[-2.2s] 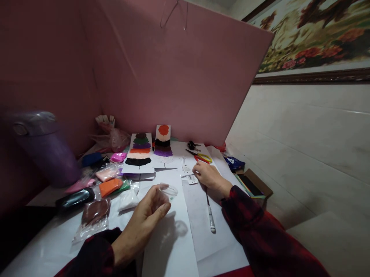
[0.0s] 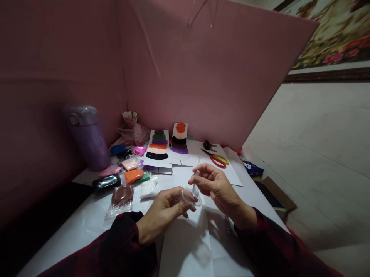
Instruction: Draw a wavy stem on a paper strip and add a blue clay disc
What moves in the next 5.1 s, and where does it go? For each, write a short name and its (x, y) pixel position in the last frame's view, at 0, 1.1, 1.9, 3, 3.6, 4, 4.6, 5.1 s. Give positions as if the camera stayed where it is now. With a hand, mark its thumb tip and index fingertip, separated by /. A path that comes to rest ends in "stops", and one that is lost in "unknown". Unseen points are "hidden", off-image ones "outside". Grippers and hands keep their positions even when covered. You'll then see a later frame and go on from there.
small clear plastic bag: (190, 199) (179, 203) (180, 203) (179, 199) stops
small white paper strip: (195, 187) (183, 194) hidden hidden hidden hidden hidden hidden
white printed sticker card: (208, 172) (208, 172) (208, 172) (208, 172) (208, 167) (204, 175) (200, 175) (202, 172)
left hand: (195, 202)/(195, 204) (183, 181)/(183, 198) (183, 183)/(181, 197) (184, 181)/(181, 193) stops
right hand: (194, 176)/(195, 170) (184, 187)/(191, 188) (182, 198)/(183, 199) (213, 183)/(210, 182) (219, 171)/(218, 176) (212, 173)/(201, 165) (205, 179)/(202, 179) (205, 175)/(202, 172)

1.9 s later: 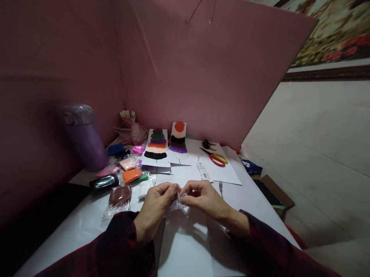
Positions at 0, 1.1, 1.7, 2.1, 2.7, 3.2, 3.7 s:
right hand: (180, 198)/(182, 199) (212, 182)/(209, 182) (218, 170)/(217, 175) (211, 172)/(200, 164) (204, 179)/(201, 178) (204, 174)/(201, 172) (203, 174)/(202, 175)

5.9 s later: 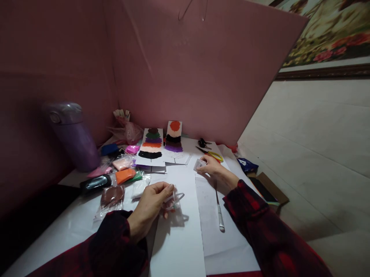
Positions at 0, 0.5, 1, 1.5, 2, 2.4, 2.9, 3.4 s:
small clear plastic bag: (173, 200) (172, 202) (173, 205) (172, 193) (173, 191) (172, 187) (167, 188) (168, 198)
white printed sticker card: (200, 165) (178, 176) (175, 180) (184, 180) (179, 184) (176, 183) (171, 184) (175, 191)
left hand: (180, 183)/(174, 196) (177, 182)/(173, 192) (175, 183)/(171, 198) (171, 178)/(170, 193) (173, 179)/(173, 192) (171, 178)/(173, 188) (177, 185)/(174, 189) (175, 184)/(174, 194)
right hand: (199, 167)/(199, 163) (174, 179)/(180, 179) (174, 179)/(182, 187) (180, 178)/(188, 184) (174, 178)/(182, 185) (176, 178)/(182, 188) (177, 176)/(183, 187) (179, 181)/(188, 188)

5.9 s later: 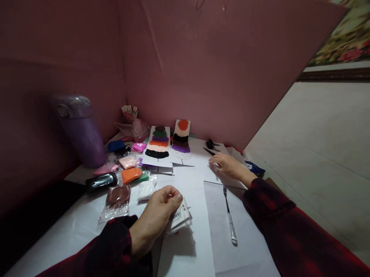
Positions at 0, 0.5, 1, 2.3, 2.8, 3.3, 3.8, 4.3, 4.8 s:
small clear plastic bag: (180, 218) (181, 216) (181, 216) (182, 207) (180, 207) (179, 206) (181, 208) (181, 208) (181, 215)
white printed sticker card: (181, 215) (181, 213) (181, 213) (184, 206) (181, 205) (179, 203) (181, 206) (181, 207) (180, 212)
left hand: (187, 193)/(179, 202) (187, 194)/(180, 201) (187, 194)/(180, 201) (189, 193)/(184, 193) (187, 192)/(183, 193) (185, 188)/(181, 191) (186, 190)/(182, 196) (187, 190)/(183, 197) (193, 199)/(187, 202)
right hand: (217, 165)/(212, 167) (210, 167)/(208, 167) (213, 169)/(211, 169) (193, 195)/(191, 197) (189, 199)/(188, 202) (186, 198)/(185, 198) (188, 198)/(185, 200) (191, 195)/(188, 198) (193, 195)/(188, 203)

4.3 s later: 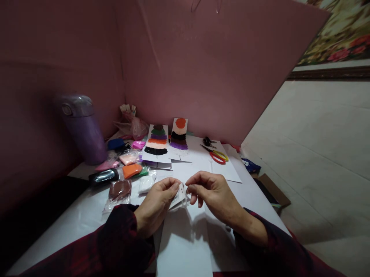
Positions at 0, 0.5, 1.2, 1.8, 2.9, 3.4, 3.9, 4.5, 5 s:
small clear plastic bag: (179, 198) (180, 203) (178, 202) (177, 203) (176, 198) (176, 198) (177, 199) (181, 205) (184, 207)
white printed sticker card: (179, 196) (178, 201) (176, 200) (176, 200) (175, 196) (175, 195) (176, 196) (180, 202) (183, 204)
left hand: (185, 181)/(181, 189) (190, 189)/(184, 192) (188, 188)/(181, 195) (186, 185)/(180, 195) (184, 184)/(179, 191) (184, 182)/(178, 191) (185, 182)/(179, 193) (190, 187)/(183, 198) (194, 190)/(187, 197)
right hand: (188, 186)/(185, 188) (190, 185)/(185, 191) (202, 192)/(194, 202) (194, 195)/(187, 198) (205, 158)/(201, 157) (196, 151)/(193, 152) (193, 151)/(193, 152) (200, 163)/(199, 164) (195, 196)/(196, 198)

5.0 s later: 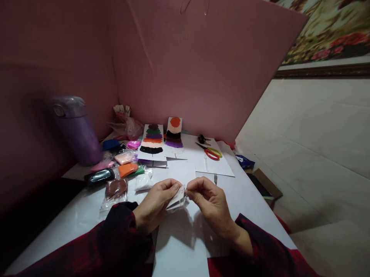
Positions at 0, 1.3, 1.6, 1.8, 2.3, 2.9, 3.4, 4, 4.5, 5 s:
left hand: (187, 183)/(181, 191) (183, 181)/(177, 190) (180, 180)/(175, 189) (179, 180)/(176, 190) (180, 181)/(176, 190) (182, 180)/(176, 189) (182, 180)/(176, 188) (183, 182)/(178, 191) stops
right hand: (188, 189)/(190, 191) (209, 145)/(207, 146) stops

